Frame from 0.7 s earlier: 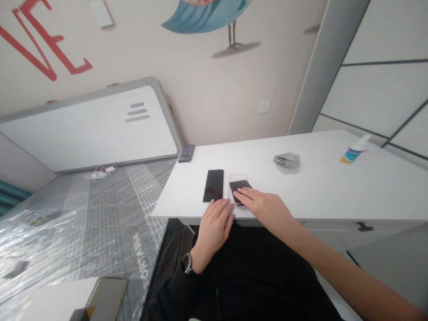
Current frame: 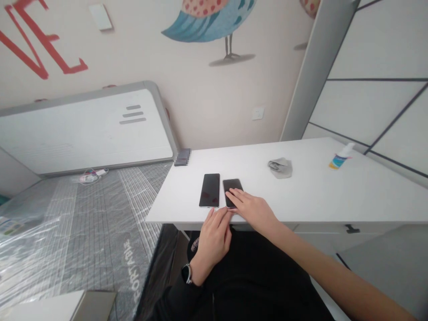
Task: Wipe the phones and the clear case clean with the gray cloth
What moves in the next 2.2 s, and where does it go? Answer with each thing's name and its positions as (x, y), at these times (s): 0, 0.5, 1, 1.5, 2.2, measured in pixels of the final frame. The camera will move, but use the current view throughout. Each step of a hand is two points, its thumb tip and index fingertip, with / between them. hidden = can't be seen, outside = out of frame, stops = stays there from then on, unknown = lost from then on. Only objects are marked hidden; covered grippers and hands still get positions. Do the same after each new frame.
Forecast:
black phone in clear case: (233, 193) (233, 195) (239, 208) (241, 211) (237, 203)
left hand: (224, 226)/(233, 213) (219, 218)/(221, 212) (227, 227)/(227, 217) (235, 225)/(234, 246) (213, 209)/(211, 206)
right hand: (233, 204)/(225, 193) (244, 205)/(241, 191) (252, 223)/(249, 220) (253, 232)/(254, 242) (246, 214)/(255, 230)

